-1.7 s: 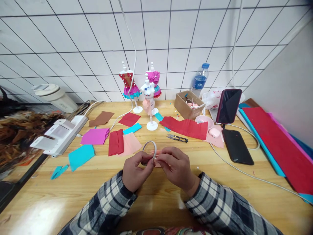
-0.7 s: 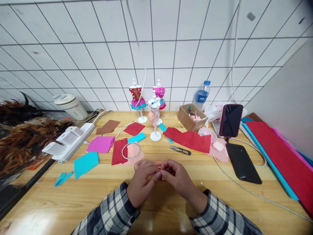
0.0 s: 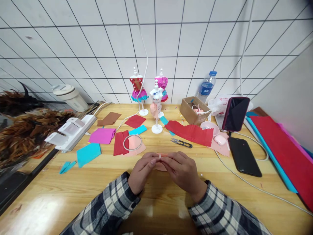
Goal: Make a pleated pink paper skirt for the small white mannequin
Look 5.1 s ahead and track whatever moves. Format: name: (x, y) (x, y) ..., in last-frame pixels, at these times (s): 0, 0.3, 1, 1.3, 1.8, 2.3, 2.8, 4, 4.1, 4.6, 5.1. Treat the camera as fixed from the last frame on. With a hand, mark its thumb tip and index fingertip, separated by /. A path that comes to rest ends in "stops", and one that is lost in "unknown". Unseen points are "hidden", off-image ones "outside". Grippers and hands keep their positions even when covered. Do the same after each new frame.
left hand: (156, 160)/(165, 161) (161, 165)/(165, 166) (158, 163)/(162, 165) (159, 163)/(165, 163) (161, 164)/(165, 166) (159, 169)/(168, 170) (158, 169)/(166, 169) (158, 164)/(165, 165) stops
right hand: (163, 163)/(159, 160) (164, 162)/(161, 162) (162, 164)/(157, 163) (164, 163)/(159, 161) (164, 163)/(163, 164) (191, 134)/(196, 132) (199, 107)/(193, 101) (203, 110)/(197, 101) (201, 111)/(197, 104) (210, 107)/(207, 102) (194, 124)/(191, 119)

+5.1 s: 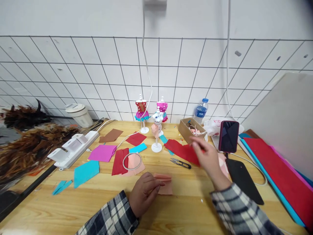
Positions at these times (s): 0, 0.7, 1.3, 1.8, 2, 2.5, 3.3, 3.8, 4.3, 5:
small pleated pink paper: (164, 184) (164, 184) (164, 184) (164, 184) (164, 184) (167, 185) (169, 185) (169, 188) stops
left hand: (159, 186)/(166, 186) (163, 191)/(170, 193) (163, 189)/(168, 189) (167, 196)/(175, 193) (164, 184)/(168, 176) (172, 179)/(168, 175) (172, 178)/(170, 179) (175, 179)/(175, 179) (175, 181)/(174, 181) (172, 181)/(172, 183)
right hand: (192, 145)/(190, 140) (168, 184)/(165, 181) (168, 187)/(164, 186) (172, 193)/(167, 192) (183, 185)/(181, 186) (177, 182)/(174, 181) (183, 176)/(180, 177) (180, 185)/(174, 180) stops

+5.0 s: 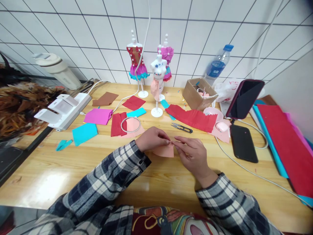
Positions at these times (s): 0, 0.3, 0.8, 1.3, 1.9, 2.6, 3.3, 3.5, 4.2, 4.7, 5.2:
small pleated pink paper: (165, 149) (166, 149) (166, 148) (167, 147) (170, 148) (170, 149) (169, 143) (169, 140) (169, 147) (168, 146) (165, 147)
left hand: (169, 143)/(170, 144) (170, 142)/(170, 143) (170, 142)/(170, 143) (171, 143)/(169, 140) (171, 141)/(170, 143) (167, 143)/(168, 147) (167, 142)/(167, 143) (166, 138)/(167, 140) (167, 149)/(169, 146) (165, 149)/(163, 152) (162, 149)/(158, 149)
right hand: (179, 146)/(173, 142) (174, 143)/(172, 139) (172, 143)/(171, 141) (174, 143)/(172, 143) (174, 143)/(172, 143) (177, 145)/(173, 144) (173, 146)/(171, 141) (171, 143)/(169, 138) (173, 149)/(170, 150) (173, 151)/(170, 151) (172, 149)/(172, 151)

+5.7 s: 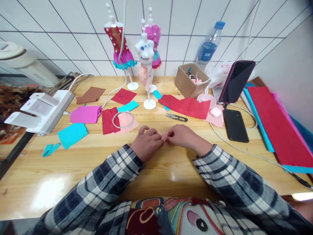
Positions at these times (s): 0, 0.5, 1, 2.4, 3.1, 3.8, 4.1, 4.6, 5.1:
right hand: (167, 139)/(168, 142) (170, 137)/(166, 134) (169, 138)/(166, 139) (168, 138)/(168, 139) (172, 136)/(169, 137) (168, 142)/(166, 139) (168, 142)/(166, 139) (173, 143)/(167, 140) (170, 142)/(166, 139)

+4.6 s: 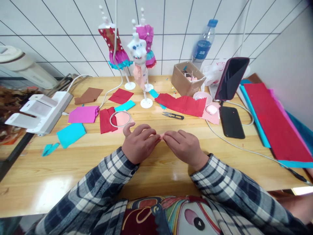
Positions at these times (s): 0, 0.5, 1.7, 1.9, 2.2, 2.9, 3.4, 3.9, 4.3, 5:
small pleated pink paper: (161, 136) (161, 137) (158, 141) (162, 143) (160, 139) (162, 138) (162, 137) stops
left hand: (159, 139)/(160, 137) (156, 137)/(160, 139) (156, 137)/(153, 139) (159, 142)/(159, 145) (159, 140)/(157, 143) (163, 139)/(160, 139) (159, 136)/(158, 139) (160, 134)/(161, 136) (159, 132)/(160, 134) (159, 133)/(159, 138)
right hand: (168, 141)/(162, 138) (165, 140)/(162, 137) (163, 141)/(165, 142) (164, 141)/(166, 141) (164, 138)/(163, 135) (165, 138)/(163, 139) (165, 136)/(163, 138) (165, 135)/(164, 135) (164, 134)/(163, 134) (166, 137)/(165, 138)

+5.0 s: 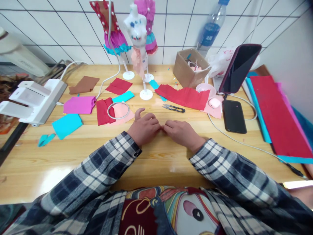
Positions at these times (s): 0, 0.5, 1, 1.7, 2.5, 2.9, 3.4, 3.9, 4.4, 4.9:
thin white tape roll: (118, 110) (118, 110) (118, 110) (118, 110) (118, 110) (118, 110) (118, 110) (118, 110) (114, 107) (146, 117)
small pleated pink paper: (162, 127) (160, 129) (160, 127) (159, 126) (159, 126) (161, 126) (160, 125) (152, 125) stops
left hand: (158, 126)/(158, 131) (159, 127)/(158, 130) (158, 124)/(159, 125) (157, 123)/(157, 125) (158, 124)/(157, 126) (159, 126)/(158, 126) (161, 125)/(157, 125) (118, 112)/(118, 112) (112, 113)/(114, 115) (146, 130)/(151, 126)
right hand: (166, 130)/(165, 131) (166, 127)/(163, 127) (164, 126)/(165, 127) (160, 127)/(160, 123) (162, 125)/(162, 125) (162, 125)/(162, 124) (161, 125)/(161, 124) (169, 117)/(166, 116) (169, 118)/(165, 117) (158, 128)/(161, 116)

